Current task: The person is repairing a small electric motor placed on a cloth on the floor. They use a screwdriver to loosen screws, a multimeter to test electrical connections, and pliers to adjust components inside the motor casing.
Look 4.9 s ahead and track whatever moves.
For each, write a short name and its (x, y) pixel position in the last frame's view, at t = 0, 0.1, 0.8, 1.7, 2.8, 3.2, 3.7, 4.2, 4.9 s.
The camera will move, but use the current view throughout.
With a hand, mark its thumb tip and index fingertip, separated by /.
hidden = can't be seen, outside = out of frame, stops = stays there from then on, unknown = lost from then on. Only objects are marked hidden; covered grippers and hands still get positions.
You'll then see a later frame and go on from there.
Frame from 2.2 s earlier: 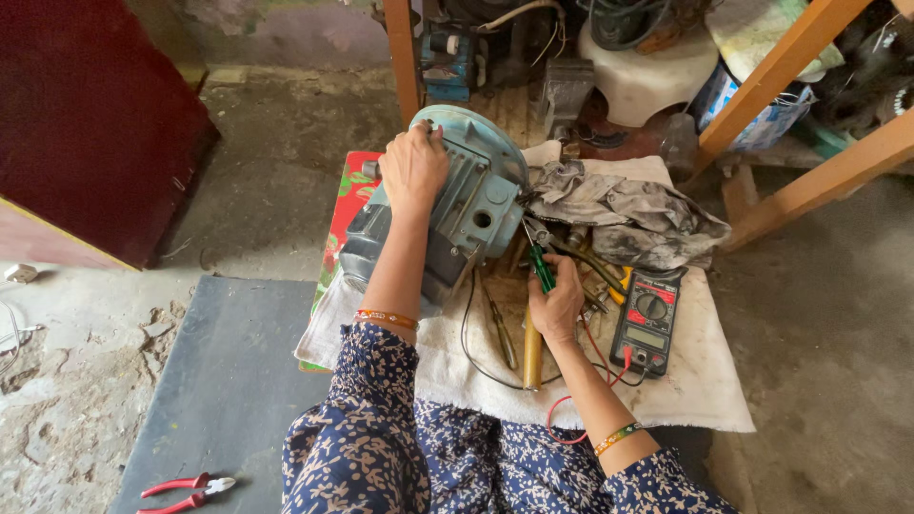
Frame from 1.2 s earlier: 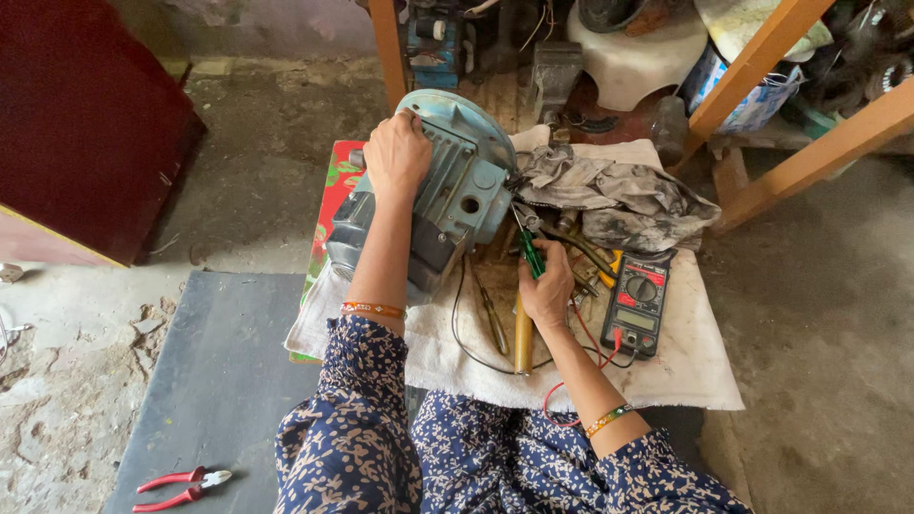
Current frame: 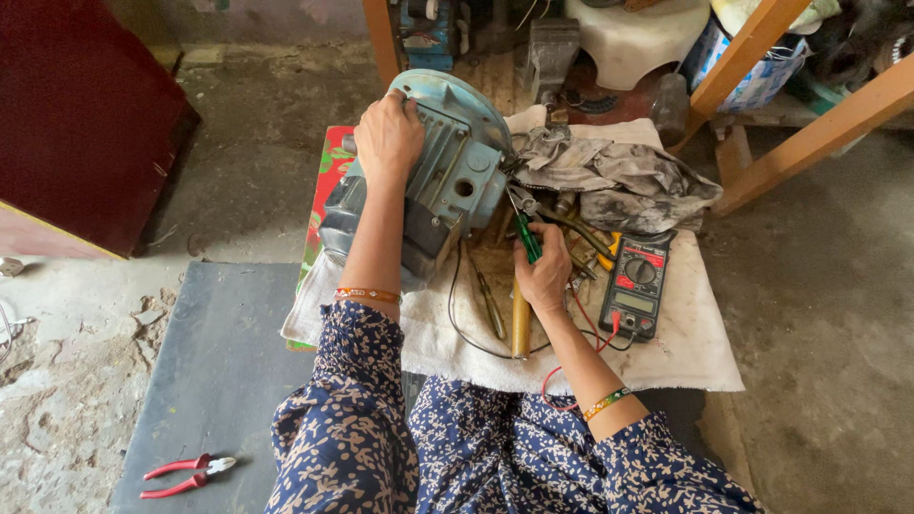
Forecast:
green-handled pliers: (526, 233) (524, 233) (478, 256) stops
large olive-handled pliers: (568, 226) (568, 226) (568, 226) (568, 226) (566, 177) (509, 136) (480, 96) (488, 92) (494, 97)
left hand: (411, 101)/(400, 99) (411, 101)/(400, 104) (413, 100)/(400, 107) (413, 105)/(401, 112) (469, 136)/(470, 54) (495, 138)/(505, 81) (493, 107)/(490, 95) (500, 111)/(499, 99) (516, 140)/(511, 44)
right hand: (521, 242)/(534, 231) (520, 237)/(532, 232) (465, 167)/(487, 155) (548, 159)/(547, 156) (589, 189)/(572, 180) (531, 99)/(502, 100) (502, 36)/(518, 51) (521, 28)/(533, 42) (525, 27)/(534, 46)

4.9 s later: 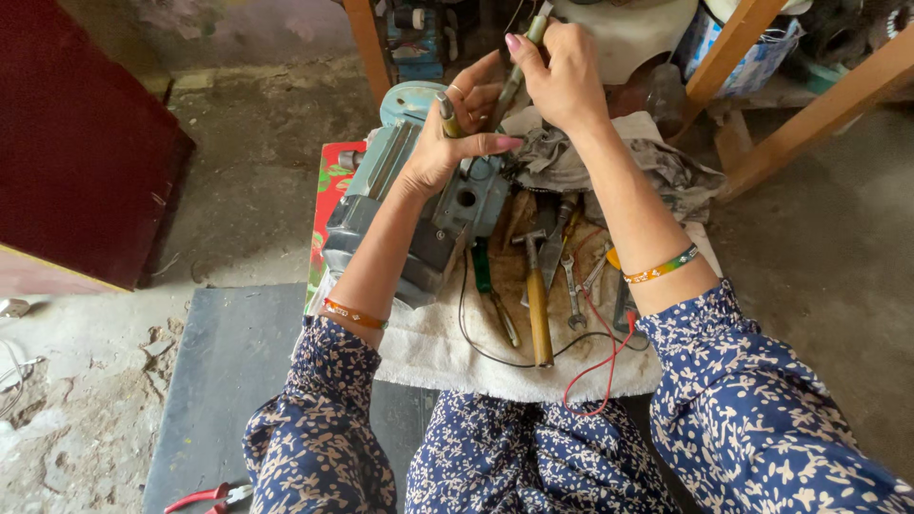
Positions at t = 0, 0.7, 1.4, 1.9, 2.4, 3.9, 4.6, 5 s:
large olive-handled pliers: (483, 109) (483, 96) (482, 103) (483, 96) (496, 90) (497, 101) (483, 115) (559, 134)
left hand: (509, 150)/(497, 54) (502, 115)/(491, 45) (492, 137)/(507, 105) (496, 106)/(506, 89) (510, 154)/(520, 78) (491, 174)/(512, 83) (503, 137)/(504, 102) (429, 57)/(459, 58)
right hand: (510, 36)/(520, 54) (494, 38)/(515, 54) (462, 80)/outside (427, 128)/outside (451, 105)/(522, 5) (453, 121)/(511, 27) (521, 92)/(484, 58) (610, 104)/(600, 97)

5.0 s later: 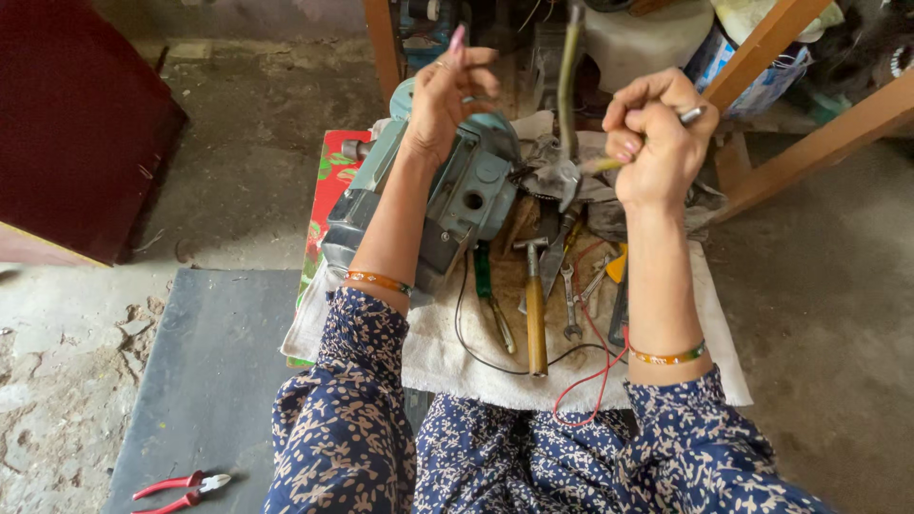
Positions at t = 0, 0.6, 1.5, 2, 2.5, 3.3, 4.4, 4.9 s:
large olive-handled pliers: (583, 143) (585, 171) (587, 210) stops
left hand: (453, 50)/(483, 54) (397, 44)/(412, 71) (409, 49)/(417, 73) stops
right hand: (634, 116)/(626, 108) (521, 162)/(546, 145) (476, 174)/(498, 162) (483, 178)/(490, 161) (467, 178)/(498, 161) (491, 177)/(490, 157) (488, 180)/(492, 160) (476, 173)/(499, 165)

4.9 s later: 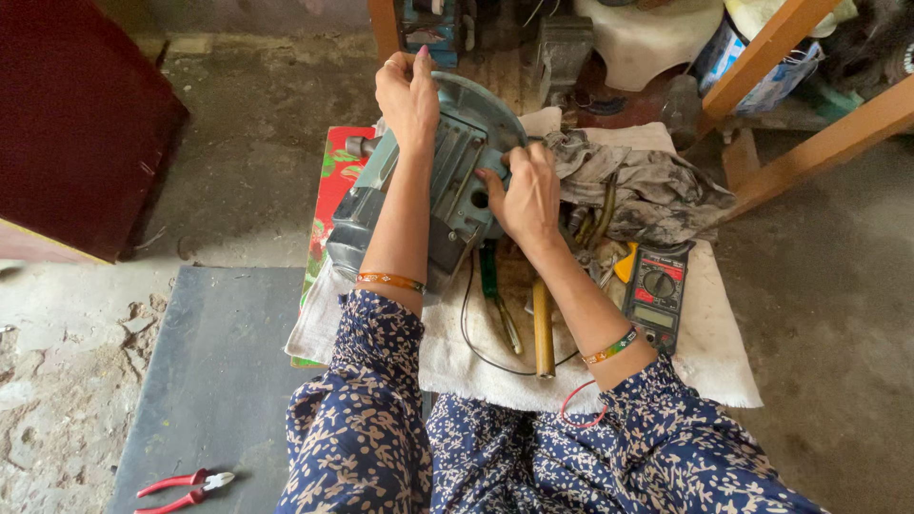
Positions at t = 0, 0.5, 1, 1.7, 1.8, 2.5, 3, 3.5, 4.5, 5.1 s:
right hand: (484, 173)/(507, 164) (499, 177)/(504, 159) (503, 157)/(506, 146) (506, 188)/(496, 161) (495, 188)/(500, 154) (495, 179)/(507, 162) (481, 178)/(513, 162) (502, 182)/(496, 161) (484, 183)/(513, 158) (484, 185)/(518, 159)

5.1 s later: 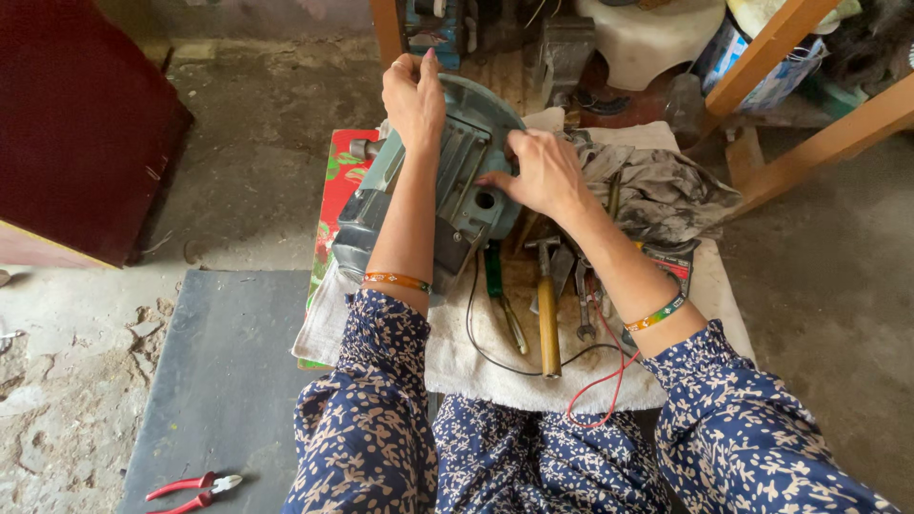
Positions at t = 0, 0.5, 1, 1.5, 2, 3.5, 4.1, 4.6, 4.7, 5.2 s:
small round grey threaded cap: (500, 167) (499, 169) (500, 170) (499, 168) (499, 168) (527, 211) (528, 213) (552, 220) (548, 226) (520, 272)
right hand: (485, 184)/(518, 157) (500, 186)/(493, 154) (504, 182)/(499, 156) (490, 181)/(506, 156) (494, 185)/(492, 155) (523, 216)/(535, 206) (523, 219)/(532, 208) (556, 220)/(549, 207) (551, 222)/(546, 210) (521, 275)/(516, 261)

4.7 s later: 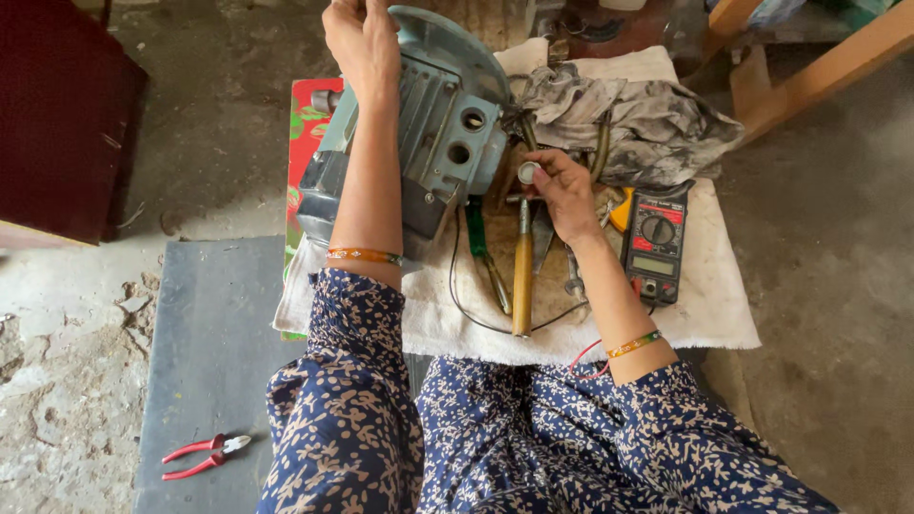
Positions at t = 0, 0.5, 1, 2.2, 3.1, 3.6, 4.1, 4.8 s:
small round grey threaded cap: (528, 173) (502, 225) stops
left hand: outside/(381, 18) outside/(373, 15) outside/(380, 2) outside outside/(385, 7) stops
right hand: (533, 169)/(527, 155) (504, 227)/(498, 213) (513, 115)/(479, 100) (493, 153)/(485, 118) (507, 139)/(474, 123) (506, 132)/(470, 117) (499, 245)/(486, 214) (503, 234)/(493, 214)

